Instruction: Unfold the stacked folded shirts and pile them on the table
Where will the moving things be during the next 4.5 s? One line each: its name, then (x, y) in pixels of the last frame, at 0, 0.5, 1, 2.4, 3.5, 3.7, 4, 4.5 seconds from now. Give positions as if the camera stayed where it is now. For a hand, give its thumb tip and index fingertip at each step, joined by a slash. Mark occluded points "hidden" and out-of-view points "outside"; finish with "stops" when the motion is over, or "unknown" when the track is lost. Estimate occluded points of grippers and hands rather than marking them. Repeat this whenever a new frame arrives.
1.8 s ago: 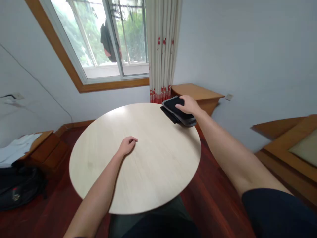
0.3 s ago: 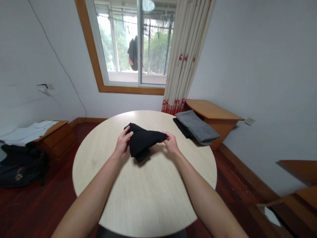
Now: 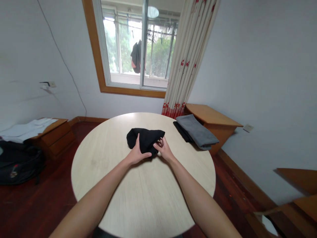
black shirt: (146, 140) (146, 145) (153, 146) (143, 149) (148, 155) (147, 148) (144, 161) (145, 164)
left hand: (151, 152)/(139, 131) (139, 150)/(145, 135) (120, 130)/(119, 126) (130, 136)/(130, 133) (135, 146)/(139, 146) (120, 133)/(118, 132) (127, 135)/(128, 131) (140, 158)/(139, 138)

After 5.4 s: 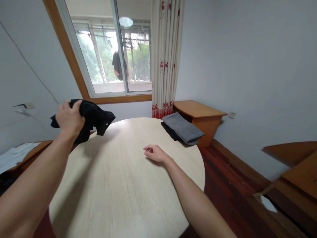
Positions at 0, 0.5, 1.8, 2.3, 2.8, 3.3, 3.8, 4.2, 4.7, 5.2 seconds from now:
black shirt: (88, 118) (90, 145) (54, 160) stops
gray shirt: (183, 128) (183, 128) (136, 152) (132, 159) (132, 159) (133, 156) (129, 153) (129, 152) (132, 148) (135, 149)
left hand: (91, 112)/(83, 104) (111, 147)/(104, 145) (127, 160)/(133, 147) unknown
right hand: (145, 154)/(143, 151) (168, 135)/(168, 131) (149, 144)/(148, 144) (146, 143)/(147, 140) (141, 153)/(141, 145) (152, 142)/(152, 139) (174, 130)/(175, 128) (150, 151)/(150, 140) (155, 140)/(153, 139) (151, 149)/(152, 137)

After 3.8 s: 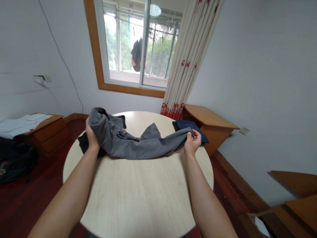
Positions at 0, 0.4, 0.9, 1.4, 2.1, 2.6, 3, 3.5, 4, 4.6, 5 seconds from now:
gray shirt: (139, 144) (141, 143) (148, 139) (148, 142) (119, 87) (101, 122) (102, 129) stops
navy polo shirt: (191, 127) (191, 127) (191, 127) (191, 127) (191, 127) (191, 127) (194, 129) (189, 126) (152, 148) (156, 147) (150, 154)
right hand: (190, 132)/(191, 130) (160, 147)/(162, 136) (170, 137)/(168, 136) (161, 145)/(165, 134) (147, 98)/(148, 89) (145, 129)/(145, 123) (184, 139)/(188, 132) (188, 129)/(186, 126) (161, 130)/(158, 134) (172, 143)/(168, 133) (164, 151)/(162, 149)

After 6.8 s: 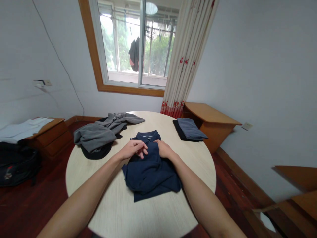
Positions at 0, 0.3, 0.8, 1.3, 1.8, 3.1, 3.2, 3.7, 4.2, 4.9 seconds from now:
navy polo shirt: (151, 168) (149, 168) (149, 163) (147, 161) (135, 156) (137, 173) (138, 167) (157, 142) (148, 141) (146, 154)
left hand: (144, 144)/(146, 151) (144, 156)/(147, 146) (141, 141)/(144, 141) (135, 134)/(136, 133) (118, 128)/(119, 124) (143, 139)/(142, 137) (143, 140)/(139, 131) (149, 161)/(150, 148) (111, 128)/(111, 121) (146, 165)/(147, 137)
right hand: (153, 151)/(151, 148) (152, 143)/(154, 145) (156, 139)/(157, 142) (160, 141)/(159, 141) (170, 134)/(171, 133) (144, 153)/(141, 143) (150, 140)/(150, 135) (169, 129)/(170, 128) (182, 126)/(187, 123) (150, 152)/(148, 140)

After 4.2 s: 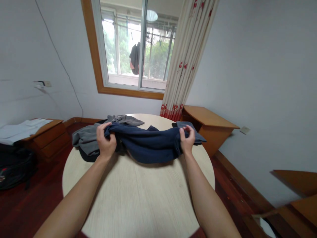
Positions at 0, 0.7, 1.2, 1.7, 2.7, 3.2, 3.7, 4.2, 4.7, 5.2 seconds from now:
navy polo shirt: (148, 143) (145, 157) (134, 115) (121, 120) (97, 130) stops
slate-blue shirt with white trim: (195, 133) (195, 133) (195, 133) (195, 133) (191, 131) (151, 153) (151, 159) (144, 145) (147, 151) (140, 166)
left hand: (110, 130)/(110, 123) (145, 168)/(146, 140) (124, 116)/(123, 104) unknown
right hand: (182, 130)/(186, 126) (150, 155)/(147, 143) (162, 136)/(160, 134) (170, 135)/(170, 136) (193, 139)/(193, 135) (156, 153)/(154, 151) (157, 153)/(152, 150) unknown

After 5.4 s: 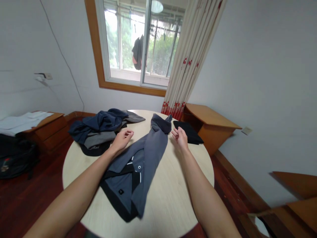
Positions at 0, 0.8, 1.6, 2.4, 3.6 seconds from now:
slate-blue shirt with white trim: (139, 167) (138, 167) (150, 153) (113, 75) (110, 116)
left hand: (135, 133)/(134, 134) (137, 143)/(137, 145) (145, 151)/(143, 135) (113, 80)/(104, 71) (141, 145)/(140, 146)
right hand: (176, 127)/(174, 125) (152, 143)/(149, 144) (161, 145)/(163, 136) (164, 131)/(161, 134) (178, 141)/(177, 138)

